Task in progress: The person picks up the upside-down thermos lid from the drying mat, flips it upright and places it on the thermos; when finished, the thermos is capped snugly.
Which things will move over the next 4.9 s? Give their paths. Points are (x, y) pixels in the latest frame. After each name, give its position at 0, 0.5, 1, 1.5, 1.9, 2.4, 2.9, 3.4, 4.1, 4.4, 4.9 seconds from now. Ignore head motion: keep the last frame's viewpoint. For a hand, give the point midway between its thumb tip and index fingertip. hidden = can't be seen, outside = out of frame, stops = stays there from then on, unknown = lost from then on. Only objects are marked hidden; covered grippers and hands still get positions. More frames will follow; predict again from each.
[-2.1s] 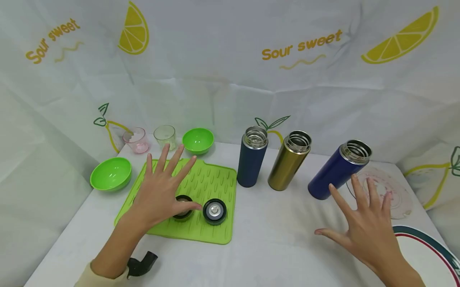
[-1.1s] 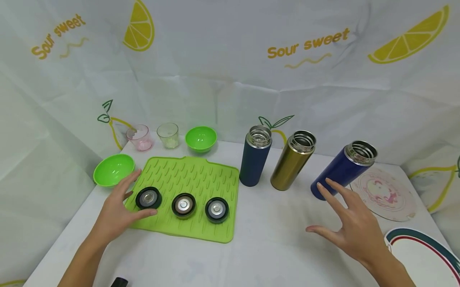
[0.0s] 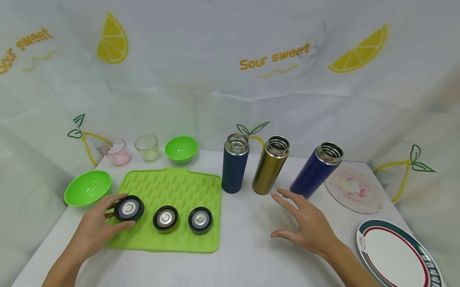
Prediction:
navy thermos lid: (129, 209) (176, 197) (220, 194) (240, 187) (243, 190) (243, 191) (242, 189) (244, 188) (242, 191) stops
left hand: (137, 210) (181, 199) (226, 195) (244, 189) (247, 191) (247, 187) (244, 184) (246, 189) (247, 191) (246, 192) (245, 196)
right hand: (277, 215) (269, 211) (263, 204) (258, 193) (256, 194) (257, 194) (256, 196) (259, 190) (256, 195) (255, 197) (254, 198)

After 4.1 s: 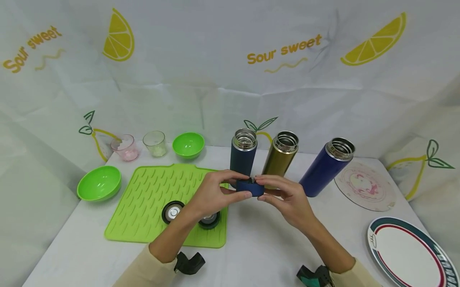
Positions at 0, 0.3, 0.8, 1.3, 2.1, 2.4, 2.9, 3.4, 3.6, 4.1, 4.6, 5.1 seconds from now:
navy thermos lid: (250, 188) (249, 188) (249, 188) (246, 191) (217, 188) (207, 191) (204, 190) (202, 176) (202, 160) (211, 136) (220, 143) (220, 146)
matte navy thermos: (242, 160) (242, 160) (242, 160) (242, 160) (242, 160) (242, 160) (242, 161) (240, 163) (238, 166) (237, 168) (236, 171) (236, 172)
left hand: (255, 188) (254, 189) (253, 193) (252, 199) (222, 197) (212, 199) (208, 198) (206, 182) (206, 167) (214, 142) (224, 148) (223, 151)
right hand: (264, 192) (263, 194) (262, 195) (260, 198) (256, 163) (252, 158) (251, 158) (248, 160) (246, 163) (243, 165) stops

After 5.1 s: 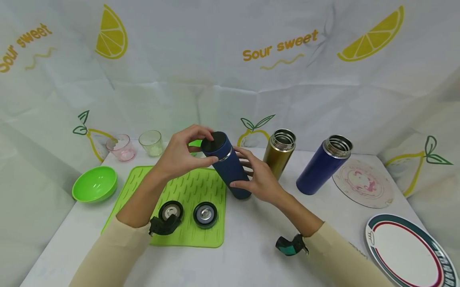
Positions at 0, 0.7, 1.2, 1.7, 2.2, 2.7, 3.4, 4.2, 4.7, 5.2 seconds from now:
left hand: (219, 151) (225, 143) (226, 150) (228, 147) (229, 147) (224, 154) (225, 156) (227, 152) (227, 148) (225, 154)

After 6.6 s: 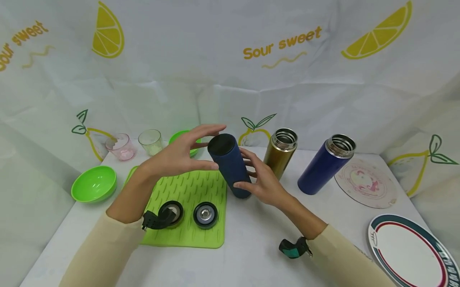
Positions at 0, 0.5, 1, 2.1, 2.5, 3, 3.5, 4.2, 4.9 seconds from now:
navy thermos lid: (223, 147) (234, 138) (241, 137) stops
matte navy thermos: (234, 171) (235, 164) (239, 163) (243, 161) stops
gold thermos lid: (172, 213) (172, 213) (172, 213) (170, 214) (170, 208) (205, 191) (248, 185) (255, 186) (256, 182)
left hand: (226, 147) (196, 160) (179, 186) (179, 216) (179, 211) (210, 193) (252, 187) (258, 188) (258, 180)
right hand: (241, 167) (245, 160) (248, 160) (250, 161) (256, 167) (272, 182) (280, 182) (269, 191) (270, 187)

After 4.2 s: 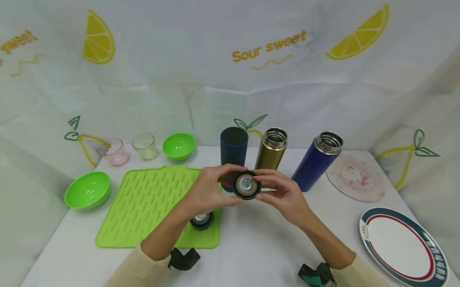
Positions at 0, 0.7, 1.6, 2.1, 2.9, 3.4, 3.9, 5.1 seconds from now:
gold thermos lid: (247, 185) (247, 180) (247, 180) (246, 181) (244, 183) (243, 186) (237, 186) (226, 190)
left hand: (250, 187) (250, 179) (250, 182) (251, 184) (248, 191) (249, 194) (244, 195) (235, 199)
right hand: (261, 190) (262, 186) (262, 181) (261, 185) (259, 191) (258, 196) (270, 182) (280, 159)

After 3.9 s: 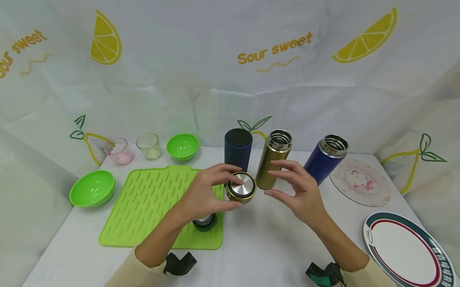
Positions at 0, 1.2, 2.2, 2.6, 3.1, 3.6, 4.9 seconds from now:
gold thermos lid: (241, 187) (231, 191) (236, 181) (246, 175) (255, 180) (251, 181) (250, 182)
gold thermos: (273, 159) (274, 160) (274, 178) (274, 189) (274, 197) stops
left hand: (247, 196) (239, 200) (244, 189) (254, 184) (263, 187) (257, 188) (264, 185)
right hand: (274, 184) (283, 161) (287, 177) (283, 187) (278, 194) (275, 194) (275, 196)

